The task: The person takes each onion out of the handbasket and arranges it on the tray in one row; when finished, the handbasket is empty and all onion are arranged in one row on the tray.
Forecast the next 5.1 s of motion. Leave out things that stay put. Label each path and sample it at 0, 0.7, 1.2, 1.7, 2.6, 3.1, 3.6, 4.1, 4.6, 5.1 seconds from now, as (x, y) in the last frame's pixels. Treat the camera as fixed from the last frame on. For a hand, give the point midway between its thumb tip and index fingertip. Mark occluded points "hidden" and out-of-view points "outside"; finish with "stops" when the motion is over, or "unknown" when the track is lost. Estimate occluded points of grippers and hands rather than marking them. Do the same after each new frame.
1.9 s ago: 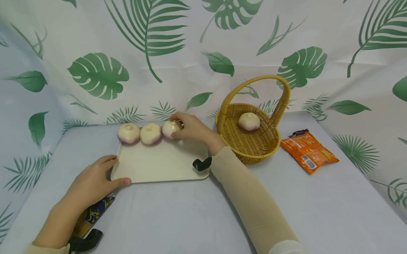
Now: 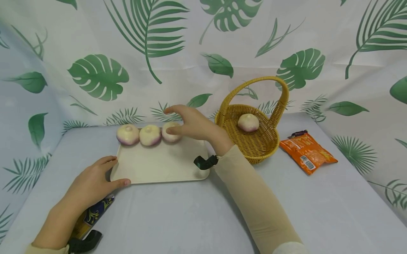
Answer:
right hand: (172, 121) (172, 117) (190, 107) (225, 94) (260, 98) (256, 103) (250, 105) (248, 110) (250, 115) (248, 120)

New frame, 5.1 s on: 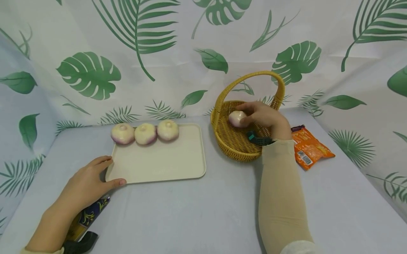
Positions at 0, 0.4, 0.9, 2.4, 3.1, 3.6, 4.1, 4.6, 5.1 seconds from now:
white and purple onion: (238, 119) (237, 119) (237, 119) (237, 110) (241, 108) (246, 104) (245, 100) (233, 101) (211, 100)
right hand: (244, 116) (244, 117) (241, 117) (242, 109) (247, 106) (252, 103) (251, 100) (238, 102) (216, 101)

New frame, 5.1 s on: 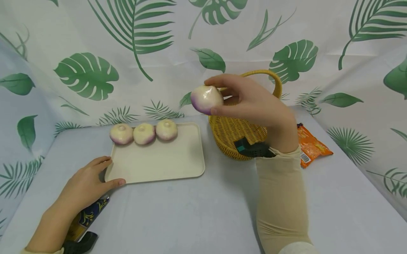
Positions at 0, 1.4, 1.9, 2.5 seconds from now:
white and purple onion: (207, 99) (179, 117) (182, 122) (185, 128)
right hand: (213, 100) (185, 115) (188, 122) (190, 126)

